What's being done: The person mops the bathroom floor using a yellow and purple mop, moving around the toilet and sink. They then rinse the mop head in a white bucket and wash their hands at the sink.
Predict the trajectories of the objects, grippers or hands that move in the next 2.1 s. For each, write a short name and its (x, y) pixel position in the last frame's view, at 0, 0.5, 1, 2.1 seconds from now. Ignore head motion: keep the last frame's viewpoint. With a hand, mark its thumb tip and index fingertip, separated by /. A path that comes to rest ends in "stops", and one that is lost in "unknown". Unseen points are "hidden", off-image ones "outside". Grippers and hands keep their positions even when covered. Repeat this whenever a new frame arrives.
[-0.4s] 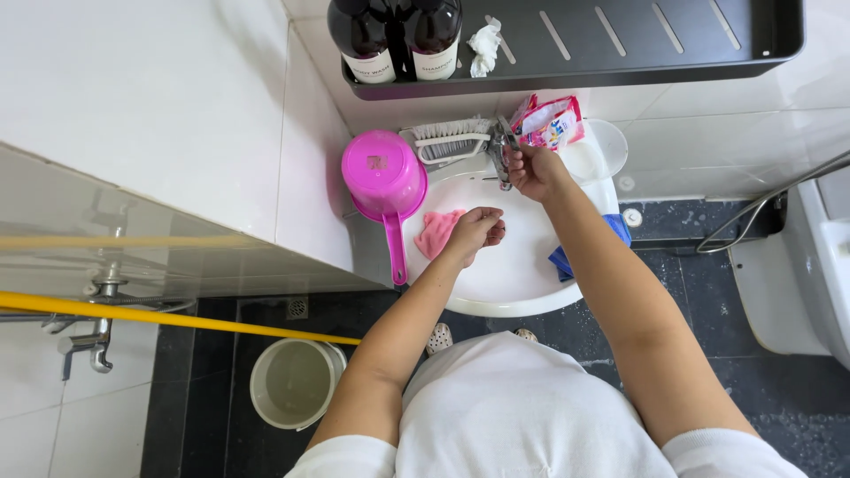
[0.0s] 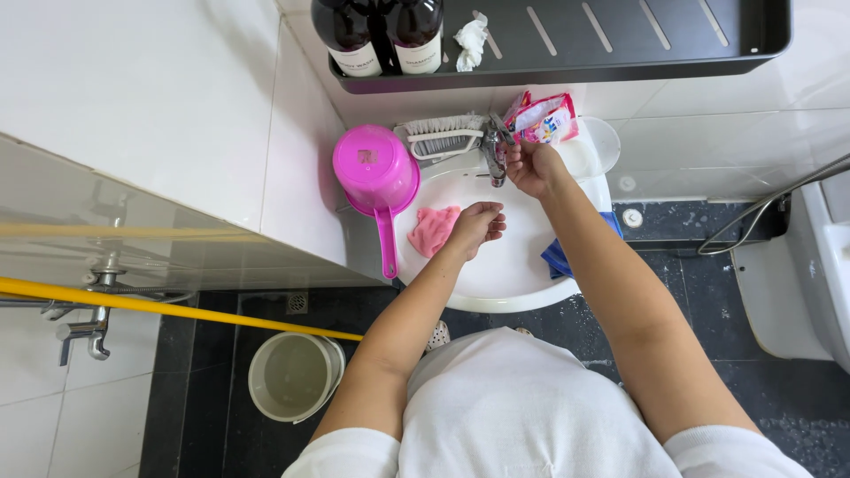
blue striped cloth: (579, 246) (579, 246) (583, 243) (547, 247)
pink cloth: (433, 230) (433, 230) (433, 230) (492, 251)
left hand: (497, 210)/(502, 209) (503, 198)/(506, 200) (498, 194)/(506, 196) (485, 226)/(489, 216)
right hand: (521, 139)/(505, 146) (528, 174)/(525, 181) (564, 263)/(569, 250) (500, 195)/(505, 196)

